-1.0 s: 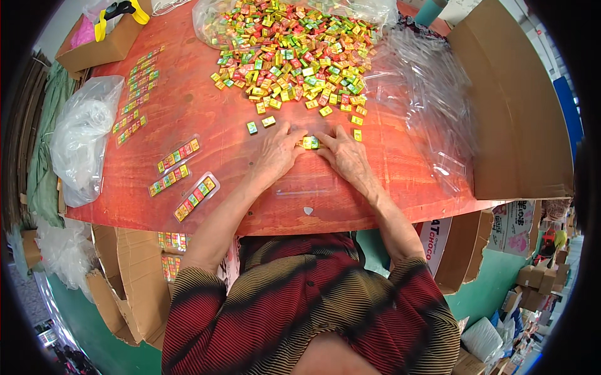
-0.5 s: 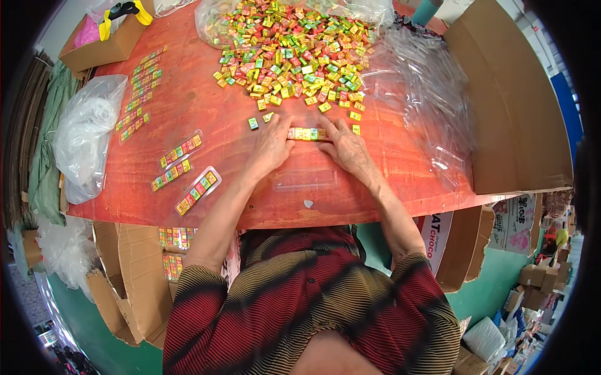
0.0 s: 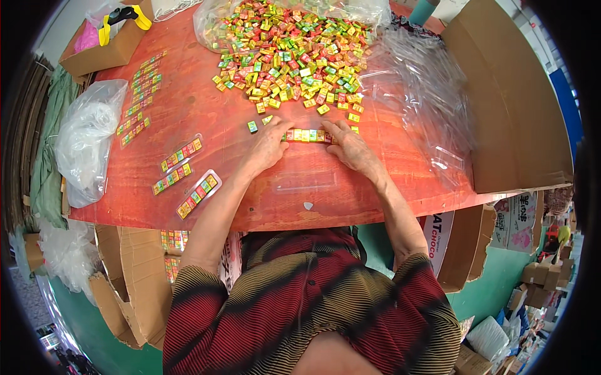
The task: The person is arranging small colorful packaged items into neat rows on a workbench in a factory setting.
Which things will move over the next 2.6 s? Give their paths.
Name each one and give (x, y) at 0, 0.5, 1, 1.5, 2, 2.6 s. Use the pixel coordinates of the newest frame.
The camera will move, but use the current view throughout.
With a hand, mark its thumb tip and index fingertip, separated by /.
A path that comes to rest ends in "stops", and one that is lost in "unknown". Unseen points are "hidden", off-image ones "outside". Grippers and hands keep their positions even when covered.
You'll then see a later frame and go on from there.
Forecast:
left hand: (287, 146)/(294, 125) (292, 148)/(296, 128) (294, 148)/(297, 130) (297, 149)/(300, 129) (305, 151)/(304, 119) (287, 146)/(290, 121)
right hand: (333, 149)/(325, 124) (333, 150)/(328, 125) (324, 147)/(321, 130) (320, 147)/(319, 132) (332, 153)/(327, 118) (332, 153)/(328, 122)

